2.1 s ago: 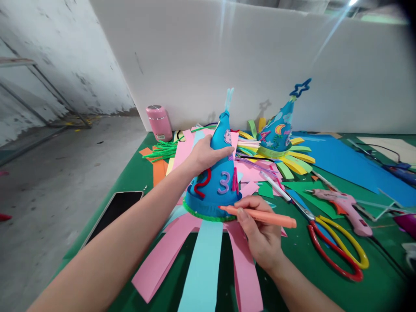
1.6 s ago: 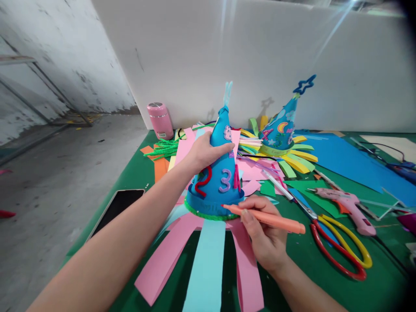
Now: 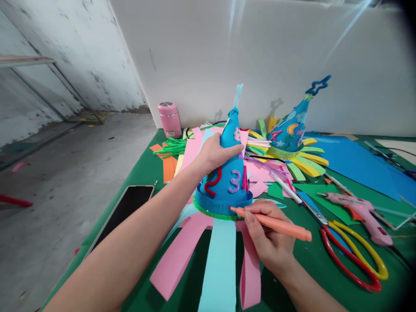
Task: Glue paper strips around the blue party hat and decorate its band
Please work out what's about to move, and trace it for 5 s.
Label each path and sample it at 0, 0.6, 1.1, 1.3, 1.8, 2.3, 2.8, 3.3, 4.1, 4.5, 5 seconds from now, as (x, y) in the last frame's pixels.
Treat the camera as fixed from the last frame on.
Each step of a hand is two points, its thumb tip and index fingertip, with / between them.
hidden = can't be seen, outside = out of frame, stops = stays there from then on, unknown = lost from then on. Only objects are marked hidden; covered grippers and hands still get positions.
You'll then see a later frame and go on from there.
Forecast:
blue party hat with pink and light-blue strips: (226, 178) (225, 177) (225, 178) (225, 178) (225, 178) (225, 177) (224, 176) (228, 171) (224, 176) (230, 172) (231, 170)
orange marker pen: (271, 223) (280, 221) (275, 223) (277, 221) (279, 222) (298, 216) (302, 214) (317, 230) (282, 205) (289, 203) (272, 216)
left hand: (244, 146)/(230, 143) (243, 146)/(231, 142) (244, 145)/(231, 143) (244, 146)/(231, 143) (243, 147)/(230, 142) (243, 146)/(231, 142) (243, 145)/(232, 140) (247, 139)/(241, 133) (242, 152)/(225, 145) (251, 147)/(231, 146) (253, 146)/(234, 144)
right hand: (245, 215)/(244, 216) (253, 211)/(252, 214) (248, 214)/(247, 217) (250, 213)/(250, 215) (251, 213)/(251, 216) (276, 205)/(273, 205) (279, 206)/(279, 199) (289, 222)/(283, 212) (267, 198)/(262, 196) (270, 197)/(264, 193) (249, 209)/(248, 208)

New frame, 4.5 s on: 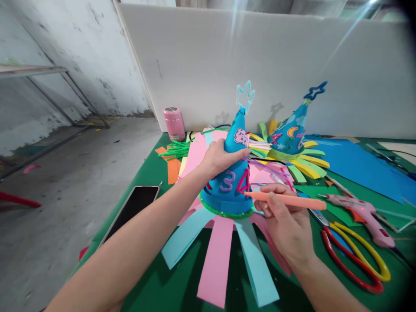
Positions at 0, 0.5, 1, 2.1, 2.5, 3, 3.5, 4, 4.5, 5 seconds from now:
orange marker pen: (285, 200) (270, 213) (266, 215) (269, 216) (266, 216) (269, 216) (276, 218) (274, 217) (277, 217) (274, 221)
right hand: (268, 195)/(263, 192) (249, 207)/(248, 206) (245, 209)/(244, 207) (247, 210)/(246, 208) (244, 209)/(243, 208) (247, 209)/(247, 209) (253, 209)/(254, 211) (253, 208)/(252, 209) (255, 207)/(255, 210) (252, 213)/(252, 213)

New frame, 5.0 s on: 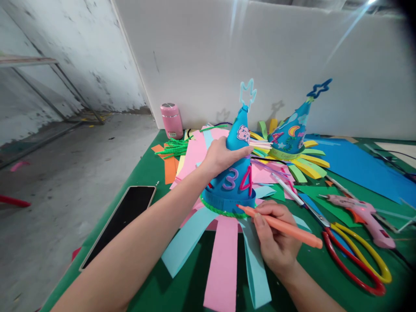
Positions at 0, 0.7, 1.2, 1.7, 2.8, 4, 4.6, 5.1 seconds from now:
orange marker pen: (280, 225) (274, 225) (271, 223) (271, 222) (281, 223) (279, 225) (273, 224) (272, 224)
right hand: (255, 216)/(256, 216) (250, 217)/(251, 212) (249, 216)/(249, 212) (249, 216)/(248, 212) (257, 212)/(258, 215) (255, 216)/(256, 218) (250, 218)/(251, 214) (249, 218)/(249, 214)

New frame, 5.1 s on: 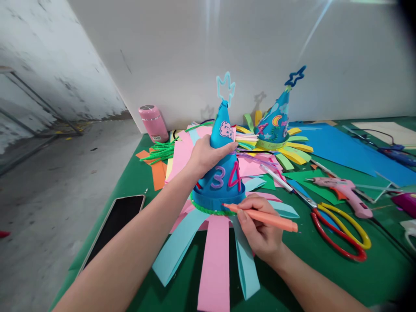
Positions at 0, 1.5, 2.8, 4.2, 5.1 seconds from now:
right hand: (239, 213)/(238, 210) (245, 207)/(244, 209) (237, 209)/(237, 208) (241, 211)/(240, 213) (242, 211)/(241, 213)

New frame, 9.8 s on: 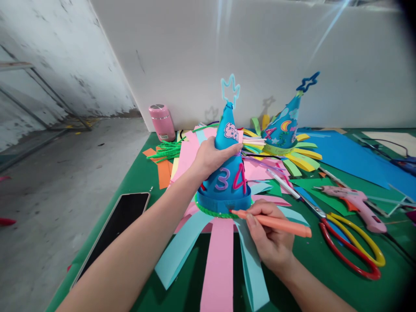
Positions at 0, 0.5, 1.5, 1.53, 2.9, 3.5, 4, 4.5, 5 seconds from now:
orange marker pen: (271, 222) (288, 214) (324, 217) (312, 218) (295, 204) (273, 215) (272, 216) stops
left hand: (244, 145)/(226, 143) (243, 144)/(227, 143) (248, 148)/(235, 145) (248, 148)/(234, 145) (237, 145)/(221, 149) (240, 147)/(222, 154) stops
right hand: (248, 216)/(246, 219) (269, 207)/(268, 209) (291, 214)/(286, 209) (285, 215)/(280, 211) (272, 203)/(266, 195) (248, 209)/(246, 209) (246, 210)/(245, 211) stops

